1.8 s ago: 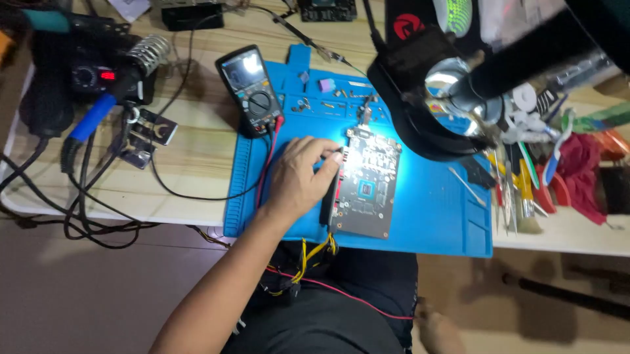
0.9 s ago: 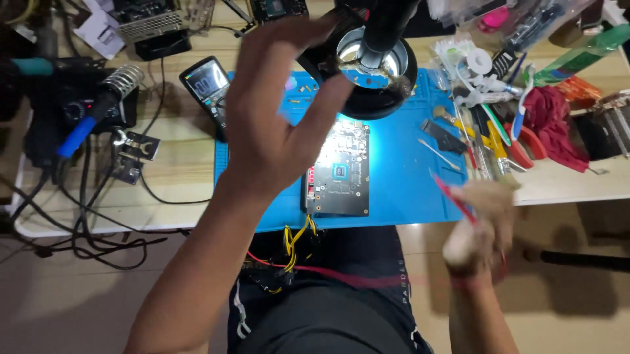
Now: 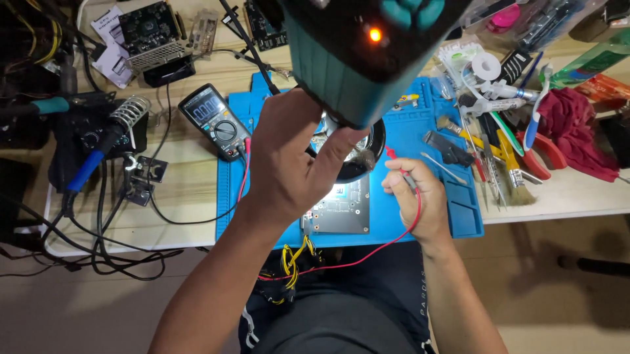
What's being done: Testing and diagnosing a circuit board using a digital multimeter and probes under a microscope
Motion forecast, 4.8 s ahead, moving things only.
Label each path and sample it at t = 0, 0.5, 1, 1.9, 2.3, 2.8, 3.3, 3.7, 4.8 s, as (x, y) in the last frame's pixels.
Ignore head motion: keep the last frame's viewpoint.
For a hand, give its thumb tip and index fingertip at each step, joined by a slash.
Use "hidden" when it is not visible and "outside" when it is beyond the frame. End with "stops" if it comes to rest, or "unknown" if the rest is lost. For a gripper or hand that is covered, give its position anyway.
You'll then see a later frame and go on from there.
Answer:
red multimeter probe: (402, 169) (401, 170) (400, 171) (396, 171) (396, 171) (396, 171) (392, 170) (383, 182) (384, 180)
left hand: (355, 129)/(351, 123) (356, 133)/(346, 125) (356, 130)/(335, 93) (358, 127)/(337, 96) (360, 127)/(337, 99) (364, 142)/(332, 81) (305, 200)/(285, 172) (311, 207)/(299, 170) (316, 220)/(303, 184)
right hand: (393, 176)/(387, 166) (393, 177)/(387, 169) (389, 177)/(384, 167) (386, 179)/(381, 169) (388, 181)/(383, 170) (387, 181)/(383, 169) (373, 184)/(378, 173) (360, 191)/(378, 178) (369, 190)/(377, 178)

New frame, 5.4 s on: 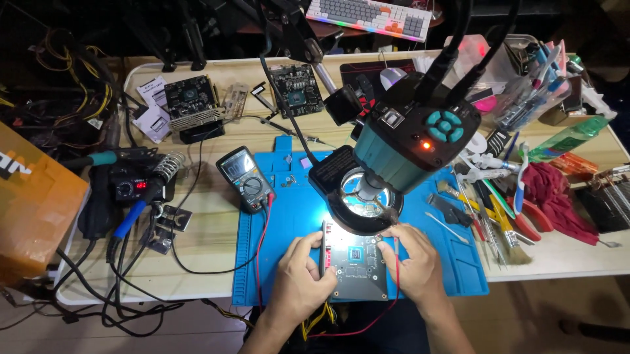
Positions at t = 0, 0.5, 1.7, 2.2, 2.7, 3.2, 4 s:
red multimeter probe: (396, 240) (394, 243) (399, 236) (391, 236) (386, 237) (382, 238) (371, 234)
left hand: (331, 270)/(321, 235) (334, 280)/(323, 244) (341, 284)/(320, 241) (337, 281)/(321, 240) (337, 280)/(321, 241) (336, 280)/(320, 241) (335, 289)/(318, 248)
right hand: (381, 243)/(382, 238) (380, 243)/(385, 243) (378, 229)/(375, 226) (368, 230)/(366, 236) (367, 234)/(363, 232) (362, 234)/(359, 226) (362, 233)/(358, 223)

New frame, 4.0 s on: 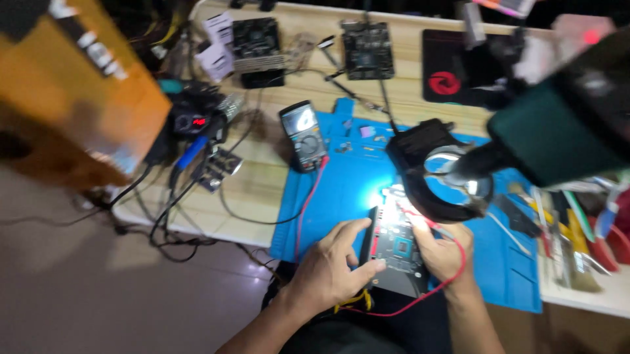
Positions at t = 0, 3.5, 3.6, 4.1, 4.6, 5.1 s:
red multimeter probe: (425, 221) (429, 221) (429, 222) (431, 222) (430, 224) (436, 228)
black digital multimeter: (304, 136) (304, 136) (304, 136) (304, 136) (306, 132) (321, 123)
right hand: (416, 218)/(412, 206) (411, 207)/(424, 192) (408, 208)/(421, 192) (406, 206)/(418, 190) (414, 214)/(416, 207) (412, 215)/(415, 209)

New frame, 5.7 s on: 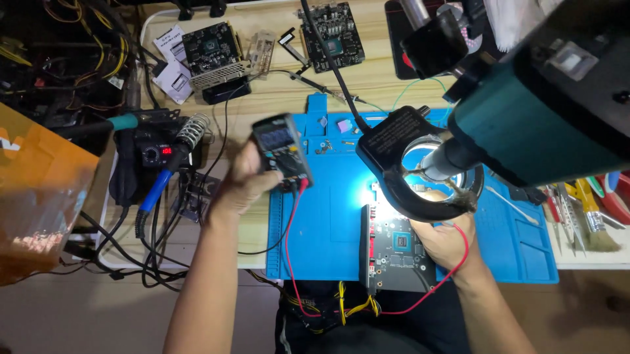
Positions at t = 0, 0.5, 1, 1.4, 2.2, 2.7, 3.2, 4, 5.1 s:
black digital multimeter: (282, 152) (296, 165) (296, 163) (294, 160) (297, 170) stops
left hand: (295, 181)/(291, 134) (287, 188)/(297, 147) (292, 187)/(291, 146) (285, 186)/(272, 142) (381, 278)/(371, 232) (383, 282)/(370, 235) stops

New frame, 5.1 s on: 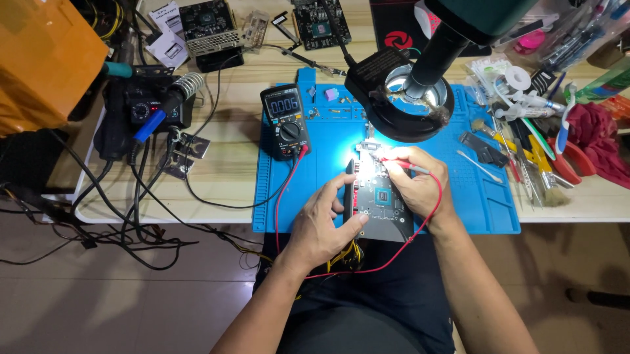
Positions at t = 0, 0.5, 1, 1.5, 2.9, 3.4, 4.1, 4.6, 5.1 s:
left hand: (366, 219)/(354, 176) (366, 218)/(354, 176) (369, 220)/(354, 175) (178, 249)/(188, 232) unknown

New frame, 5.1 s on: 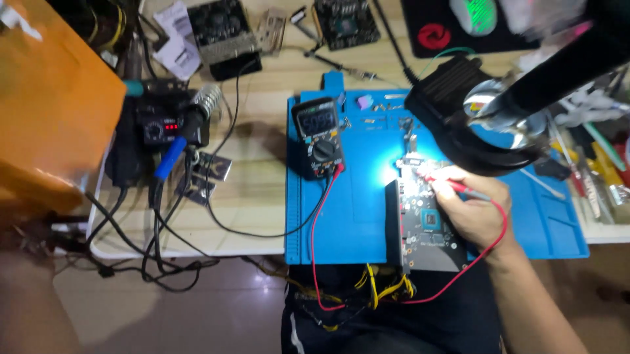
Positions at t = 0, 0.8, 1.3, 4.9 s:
left hand: (12, 204)/(23, 191) (12, 221)/(16, 211) (7, 229)/(9, 223) unknown

